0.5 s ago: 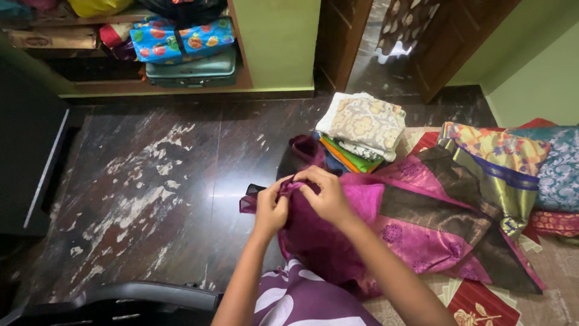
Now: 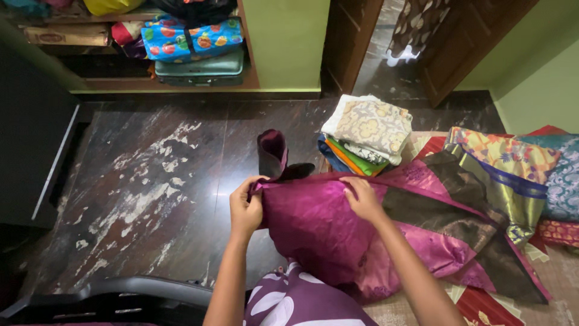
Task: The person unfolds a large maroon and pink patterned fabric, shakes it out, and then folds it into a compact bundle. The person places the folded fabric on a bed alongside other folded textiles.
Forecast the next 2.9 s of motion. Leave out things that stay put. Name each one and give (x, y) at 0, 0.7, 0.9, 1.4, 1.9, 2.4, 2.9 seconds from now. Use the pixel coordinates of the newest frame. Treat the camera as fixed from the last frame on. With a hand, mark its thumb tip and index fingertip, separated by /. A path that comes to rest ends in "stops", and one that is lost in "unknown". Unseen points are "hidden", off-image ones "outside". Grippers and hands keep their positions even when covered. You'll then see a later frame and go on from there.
maroon and pink patterned saree: (371, 231) (357, 230) (342, 212) (314, 197) (331, 217) (365, 219) (356, 230)
left hand: (258, 188)/(266, 180) (237, 193)/(245, 186) (205, 179)/(207, 168) (118, 161)/(115, 137) (237, 161)/(244, 143) (300, 181)/(303, 167) (276, 190)/(282, 173)
right hand: (345, 189)/(344, 180) (358, 172)/(355, 168) (372, 146)/(367, 141) (396, 129)/(397, 128) (349, 155)/(346, 151) (300, 179)/(297, 176) (319, 188)/(324, 174)

